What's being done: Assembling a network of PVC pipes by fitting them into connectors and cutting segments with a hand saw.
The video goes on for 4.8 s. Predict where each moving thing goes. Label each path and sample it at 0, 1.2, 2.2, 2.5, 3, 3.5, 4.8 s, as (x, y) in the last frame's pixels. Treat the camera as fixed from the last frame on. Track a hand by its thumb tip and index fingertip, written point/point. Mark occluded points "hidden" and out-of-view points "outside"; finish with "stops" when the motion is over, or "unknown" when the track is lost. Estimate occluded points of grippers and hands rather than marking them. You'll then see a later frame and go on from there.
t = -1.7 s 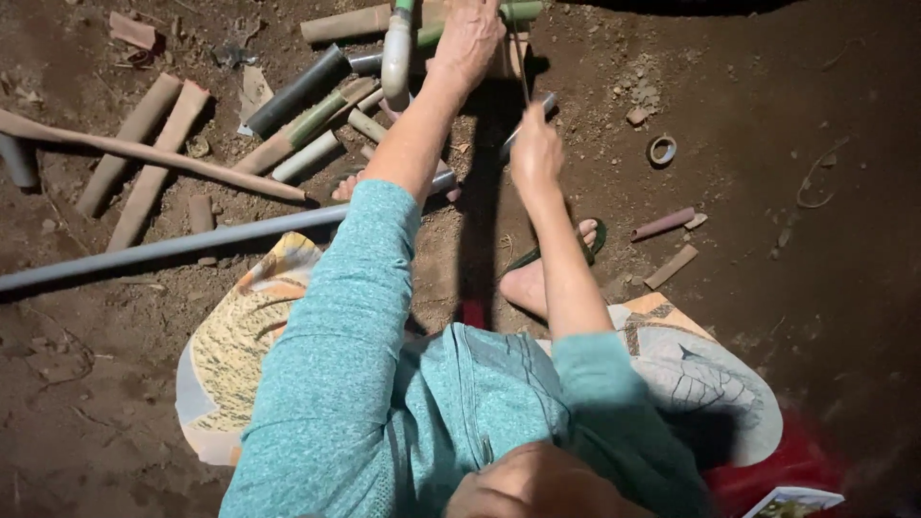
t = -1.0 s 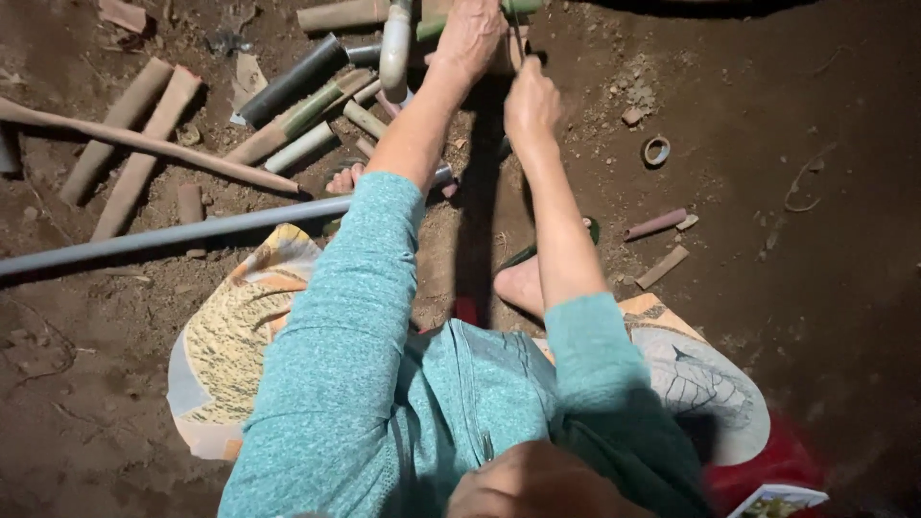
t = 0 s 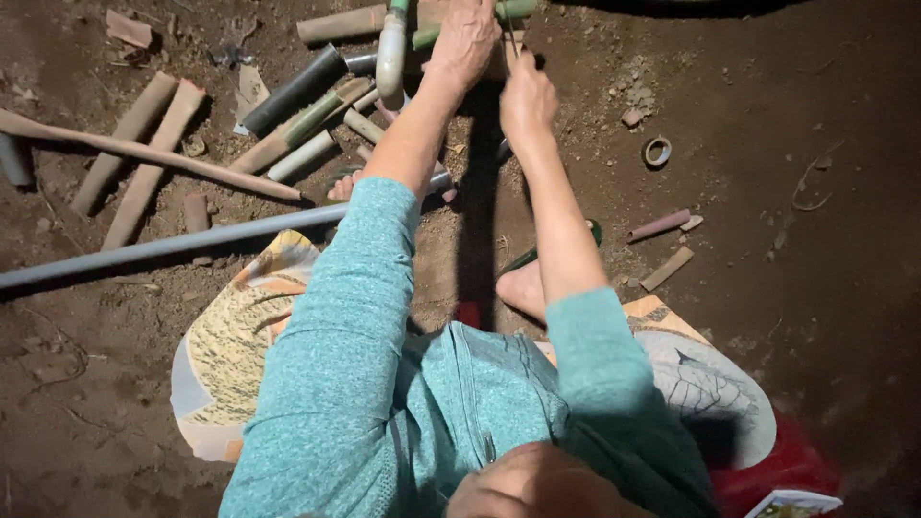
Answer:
hand saw with narrow blade: (512, 37) (516, 40) (517, 54) (522, 53) (528, 66) (522, 67) (511, 47)
left hand: (465, 40)/(479, 21) (457, 43)/(477, 25) (481, 26)/(483, 25) stops
right hand: (526, 78)/(520, 76) (526, 80)/(524, 84) (530, 94)/(527, 90) (537, 90)/(533, 93) (534, 97)/(535, 105) (527, 97)/(531, 105) (521, 84)/(518, 82)

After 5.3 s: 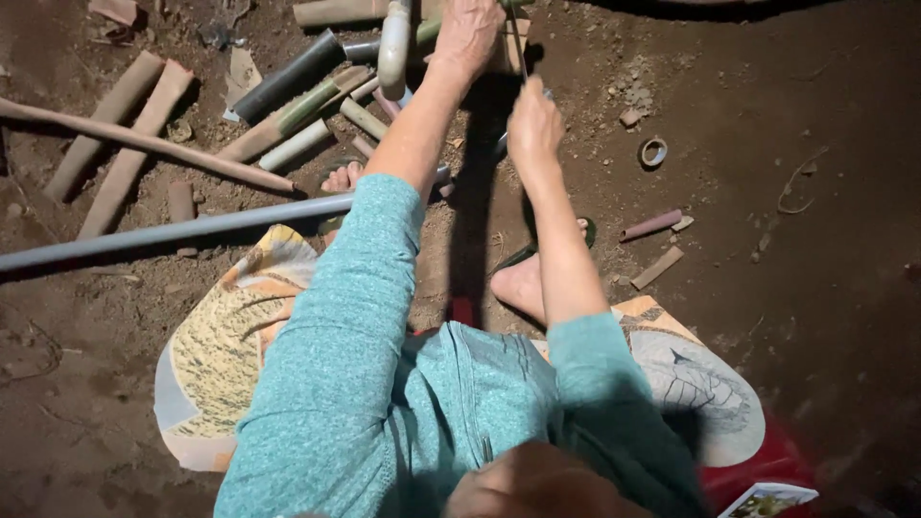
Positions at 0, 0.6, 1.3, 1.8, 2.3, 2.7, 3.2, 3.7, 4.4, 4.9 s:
hand saw with narrow blade: (522, 60) (510, 16) (522, 48) (524, 54) (527, 54) (519, 30) (524, 46) (527, 55) (525, 29) (530, 28)
left hand: (477, 14)/(488, 16) (440, 57)/(476, 16) (455, 41)/(477, 14) (461, 25)/(476, 13) (474, 13)/(481, 5) (477, 11)/(482, 6) (474, 13)/(480, 6) (477, 13)/(483, 6) (492, 10)/(492, 12) (486, 10)/(494, 4)
right hand: (530, 94)/(528, 92) (524, 55)/(524, 53) (534, 83)/(532, 81) (537, 88)/(533, 88) (534, 85)/(534, 82) (532, 73)/(529, 69) (535, 80)/(534, 78) (541, 92)/(535, 91) (536, 67)/(532, 66) (537, 68)/(532, 54)

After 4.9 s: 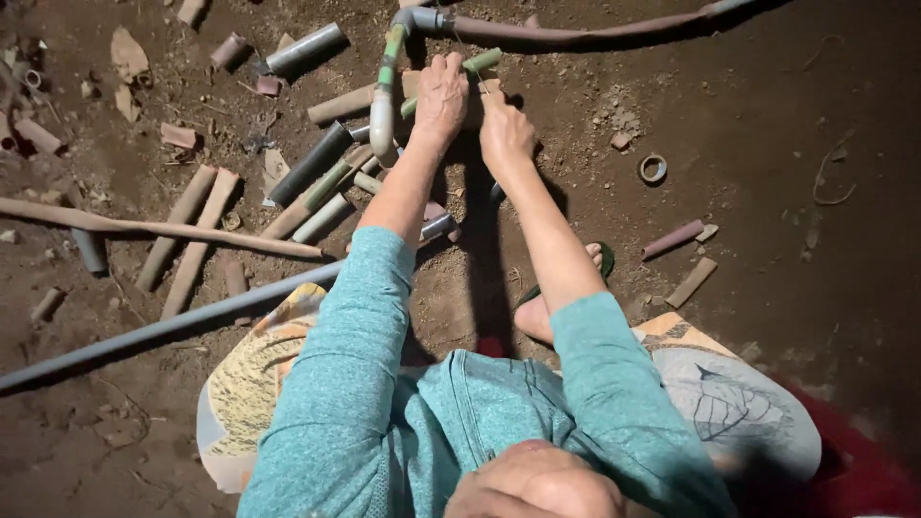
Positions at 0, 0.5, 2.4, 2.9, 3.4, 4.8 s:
hand saw with narrow blade: (482, 82) (483, 89) (517, 186) (517, 186) (517, 186) (513, 174)
green PVC pipe segment: (450, 82) (451, 84) (461, 130) (461, 130) (461, 130) (457, 146)
left hand: (452, 76)/(459, 70) (453, 78)/(457, 81) (408, 121)/(420, 92) (425, 123)/(432, 98) (417, 139)/(428, 107) (445, 164)/(450, 148)

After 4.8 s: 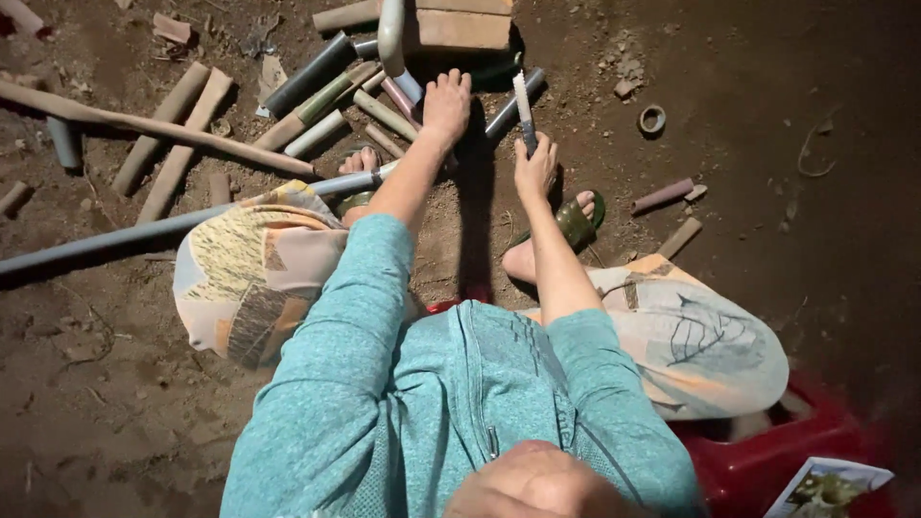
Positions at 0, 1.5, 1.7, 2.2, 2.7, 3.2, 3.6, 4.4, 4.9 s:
hand saw with narrow blade: (524, 109) (552, 74) (548, 53) (521, 45) (543, 63) (520, 65) (519, 68) (516, 80) (516, 84)
green PVC pipe segment: (469, 79) hidden (343, 34) (374, 42) (463, 18) (478, 31) (479, 35) (474, 42) (475, 47)
right hand: (521, 135)/(534, 128) (536, 98)/(528, 105) (538, 62)/(532, 56) (515, 60)/(503, 64) (540, 73)/(537, 81) (524, 98)/(532, 99) (526, 101)/(532, 100) (531, 114)/(532, 114) (533, 117)/(533, 121)

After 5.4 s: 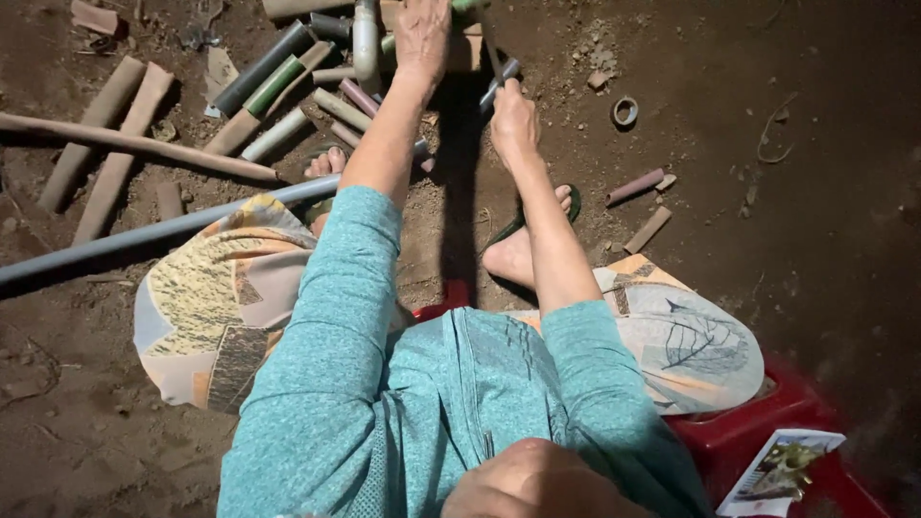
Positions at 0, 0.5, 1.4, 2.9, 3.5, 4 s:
hand saw with narrow blade: (495, 60) (495, 74) (500, 85) (508, 89) (488, 75) (493, 82)
green PVC pipe segment: (435, 20) (441, 30) (448, 35) stops
left hand: (425, 14)/outside (433, 26)/outside (452, 25)/(453, 20) (456, 31)/(453, 25) (454, 27)/(448, 11) (435, 40)/(445, 43)
right hand: (502, 91)/(505, 98) (501, 107)/(507, 111) (509, 117)/(511, 128) (518, 120)/(524, 133) (504, 107)/(507, 108) (511, 120)/(507, 120)

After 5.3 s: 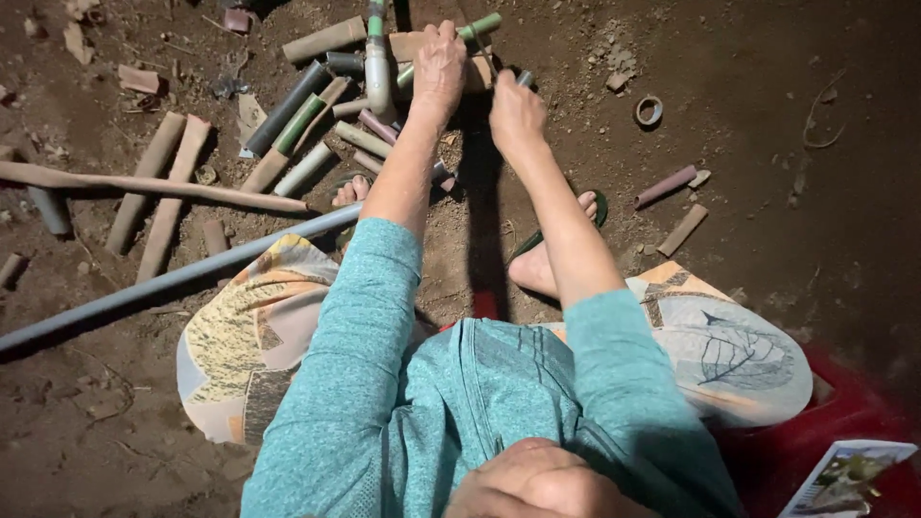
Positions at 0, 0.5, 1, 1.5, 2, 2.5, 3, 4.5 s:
hand saw with narrow blade: (489, 58) (483, 50) (482, 42) (476, 43) (473, 44) (470, 42) (468, 47) (505, 109)
green PVC pipe segment: (449, 49) (447, 49) (450, 47) (446, 50) (443, 51) (440, 49) (437, 52) (487, 126)
left hand: (452, 44)/(454, 43) (444, 51)/(452, 50) (448, 41)/(451, 44) (443, 45)/(448, 49) (440, 42)/(444, 50) (438, 45)/(443, 50) (437, 45)/(442, 47) (492, 138)/(483, 119)
right hand: (510, 97)/(505, 95) (496, 78)/(501, 85) (492, 69)/(499, 73) (501, 80)/(496, 77) (488, 73)/(493, 78) (486, 70)/(490, 77) (484, 82)/(487, 84) (508, 165)/(506, 151)

